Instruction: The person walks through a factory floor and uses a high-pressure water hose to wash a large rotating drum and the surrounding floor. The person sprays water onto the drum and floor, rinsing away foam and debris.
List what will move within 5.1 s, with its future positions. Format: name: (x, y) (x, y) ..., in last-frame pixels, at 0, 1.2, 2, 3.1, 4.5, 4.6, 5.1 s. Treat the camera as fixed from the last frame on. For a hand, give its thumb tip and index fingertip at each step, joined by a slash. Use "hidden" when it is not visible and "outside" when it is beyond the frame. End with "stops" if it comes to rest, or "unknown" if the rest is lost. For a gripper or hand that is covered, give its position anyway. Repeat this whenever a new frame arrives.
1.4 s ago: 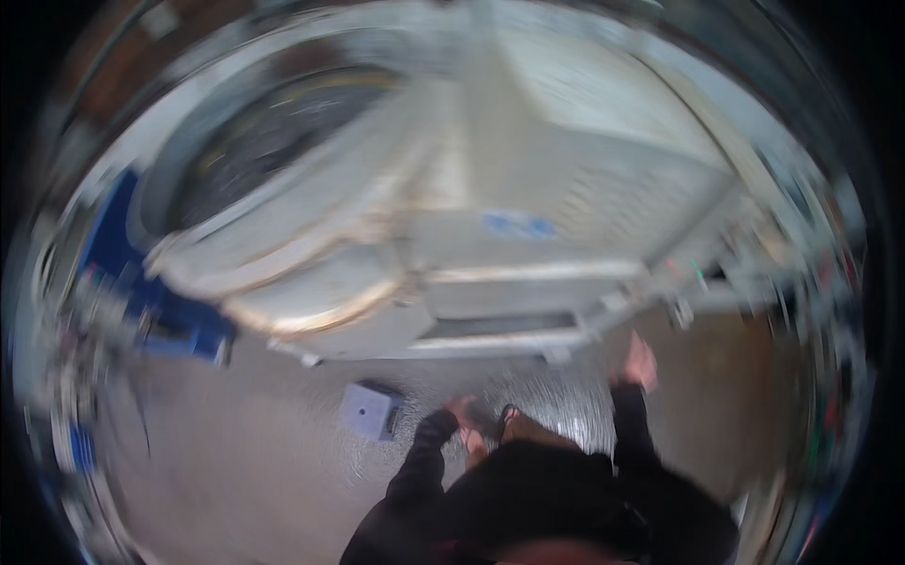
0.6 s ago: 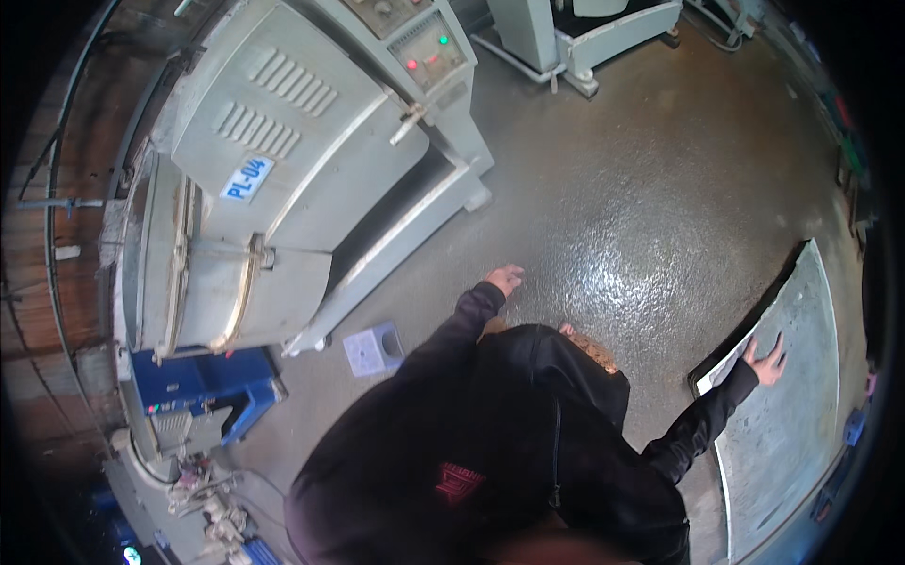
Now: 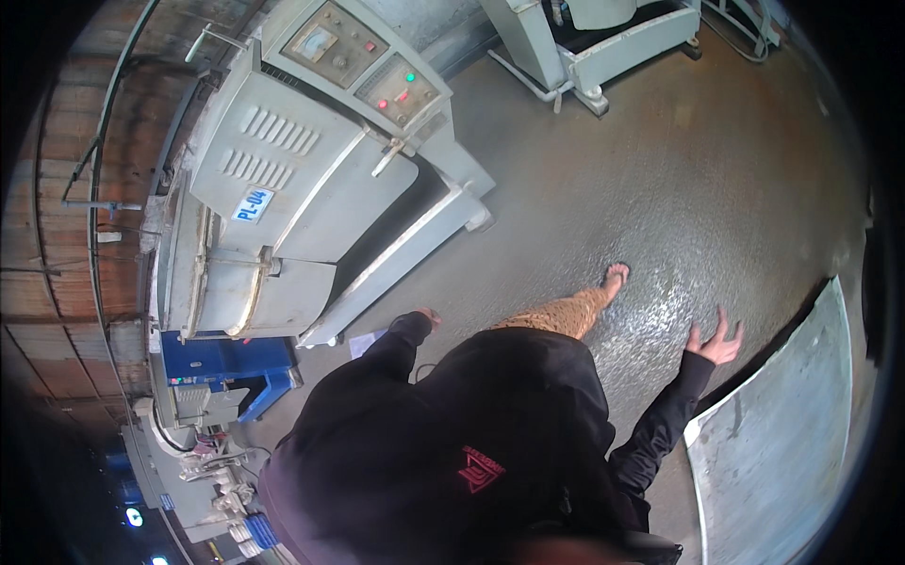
left hand: (435, 322)/(438, 320) (658, 196)/(640, 201) (566, 84)/(559, 81) (619, 53)/(600, 52) (729, 355)/(724, 362) (726, 386)/(721, 392) (680, 449)/(679, 449)

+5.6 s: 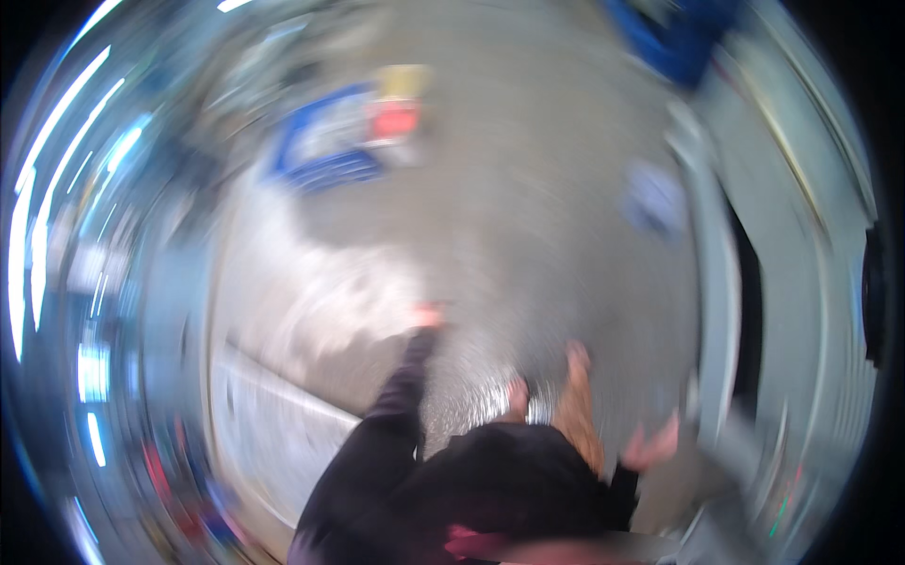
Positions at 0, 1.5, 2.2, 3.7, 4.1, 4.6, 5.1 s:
left hand: (451, 326)/(443, 304) (390, 262)/(391, 258) (366, 283)/(367, 288) (285, 276)/(289, 280) (258, 288)/(261, 291) (255, 260)/(256, 264) (321, 159)/(322, 163)
right hand: (643, 424)/(673, 415) (390, 166)/(394, 161) (207, 71)/(195, 77) (156, 204)/(149, 208) (253, 193)/(257, 191) (313, 195)/(333, 189) (363, 235)/(387, 234)

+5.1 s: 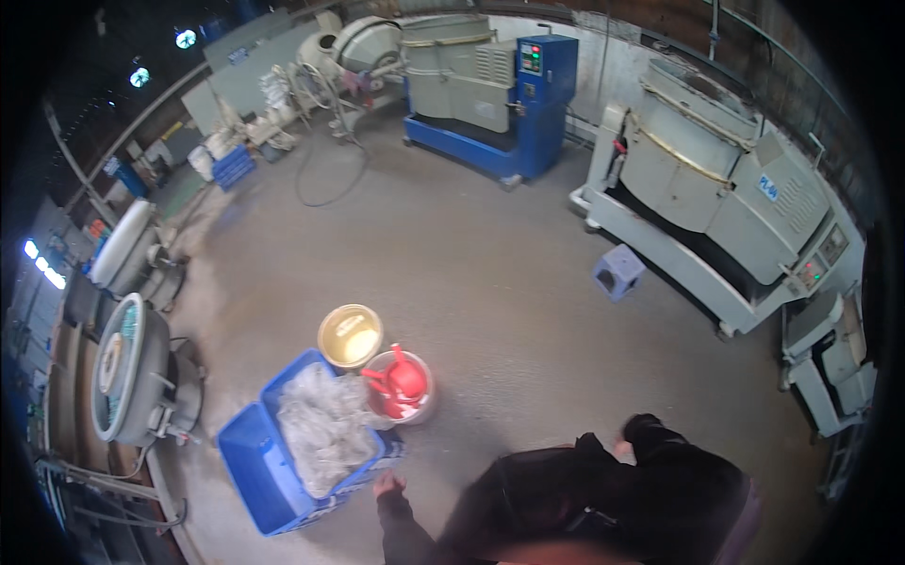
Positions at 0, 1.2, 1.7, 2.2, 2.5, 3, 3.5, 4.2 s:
left hand: (391, 474)/(395, 477) (355, 249)/(354, 250) (341, 276)/(343, 283) (273, 203)/(273, 208) (264, 243)/(265, 246) (225, 211)/(226, 221) (220, 218)/(221, 221) (196, 225)/(197, 228)
right hand: (618, 453)/(613, 437) (512, 223)/(512, 227) (378, 151)/(375, 151) (348, 173)/(351, 174) (311, 169)/(312, 168) (274, 178)/(277, 179) (245, 174)/(246, 175) (169, 192)/(166, 191)

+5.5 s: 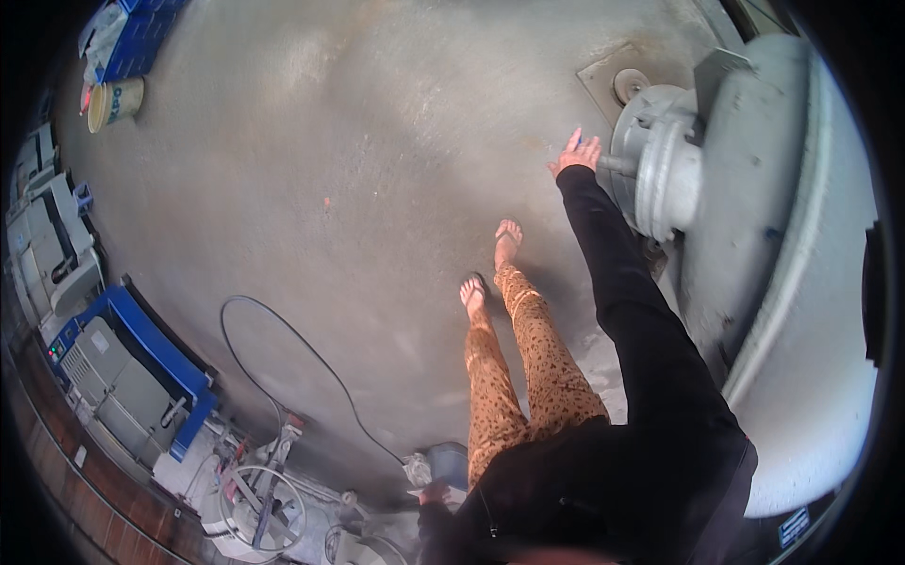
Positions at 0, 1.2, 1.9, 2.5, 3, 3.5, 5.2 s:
dark water hose with blue-handled nozzle: (275, 293) (275, 293) (275, 293) (275, 293) (212, 405) (243, 443) outside
small blue drain valve handle: (580, 144) hidden hidden hidden (536, 202) (536, 202) hidden
left hand: (442, 479)/(438, 473) (419, 477)/(413, 480) outside (256, 538)/(255, 541) (237, 526)/(235, 528) (197, 558)/(193, 555) outside
right hand: (564, 157)/(580, 130) (447, 329)/(422, 313) (272, 368)/(267, 364) (275, 407)/(277, 407) (263, 444)/(263, 440) (353, 406)/(356, 401) outside

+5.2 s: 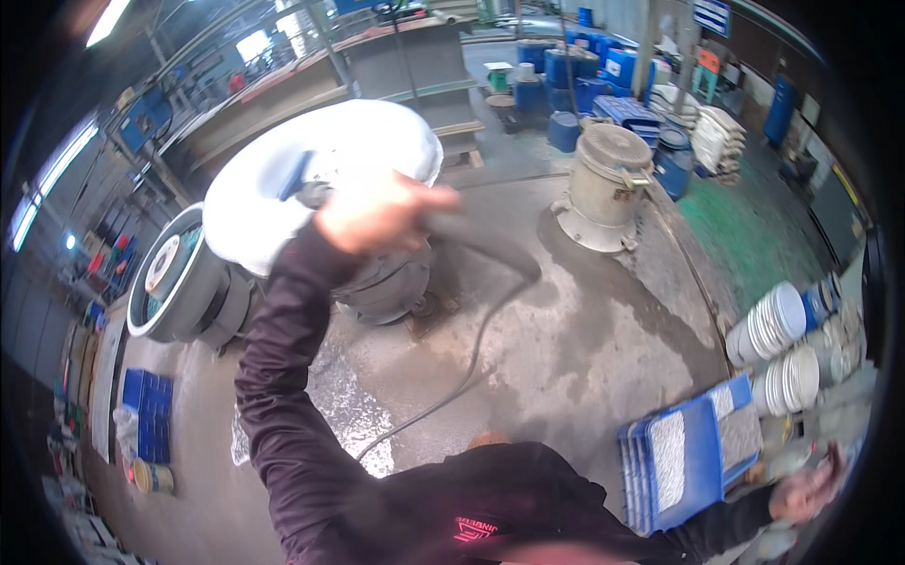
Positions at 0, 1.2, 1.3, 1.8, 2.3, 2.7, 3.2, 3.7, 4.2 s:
dark water hose with blue-handled nozzle: (477, 353) (523, 109) (521, 108) (476, 99) (459, 105) (450, 86) (450, 86) (450, 97) (450, 88)
left hand: (424, 223)/(458, 204) (555, 112)/(554, 115) (549, 110)/(546, 112) (506, 106)/(503, 108) (480, 95)/(481, 99) (467, 80)/(471, 84) stops

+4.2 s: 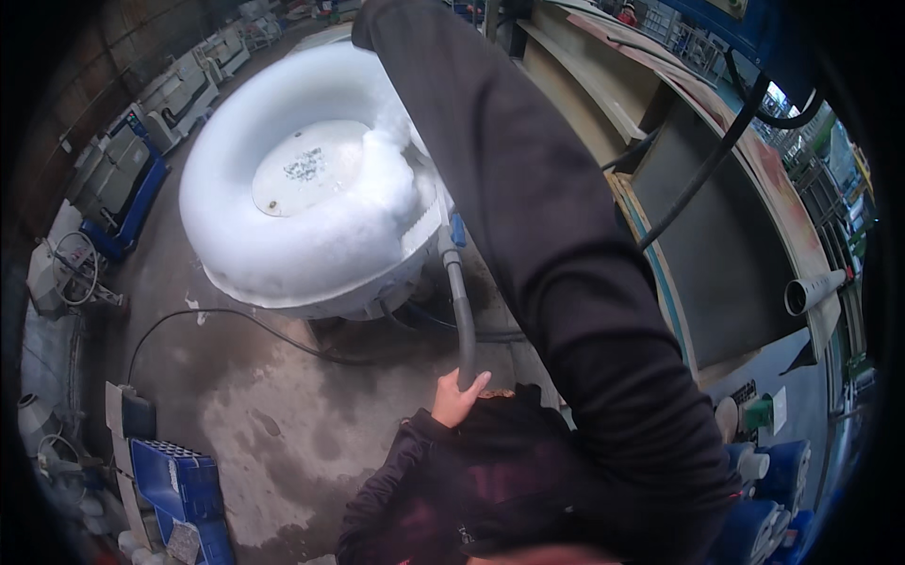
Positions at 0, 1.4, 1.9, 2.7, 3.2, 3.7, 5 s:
dark water hose with blue-handled nozzle: (465, 325) (459, 289) (457, 311) (396, 309) (419, 286) (454, 277) (398, 361)
left hand: (487, 374)/(480, 377) (488, 342)/(476, 329) (488, 362)/(479, 361) (421, 366)/(417, 368) (449, 331)/(443, 342) (505, 305)/(501, 318) (422, 402)/(423, 408)
right hand: (333, 30)/outside (410, 182)/(408, 186) (407, 223)/(402, 221) (369, 214)/(371, 223) (395, 199)/(403, 211) (406, 199)/(413, 205) (355, 282)/(362, 284)

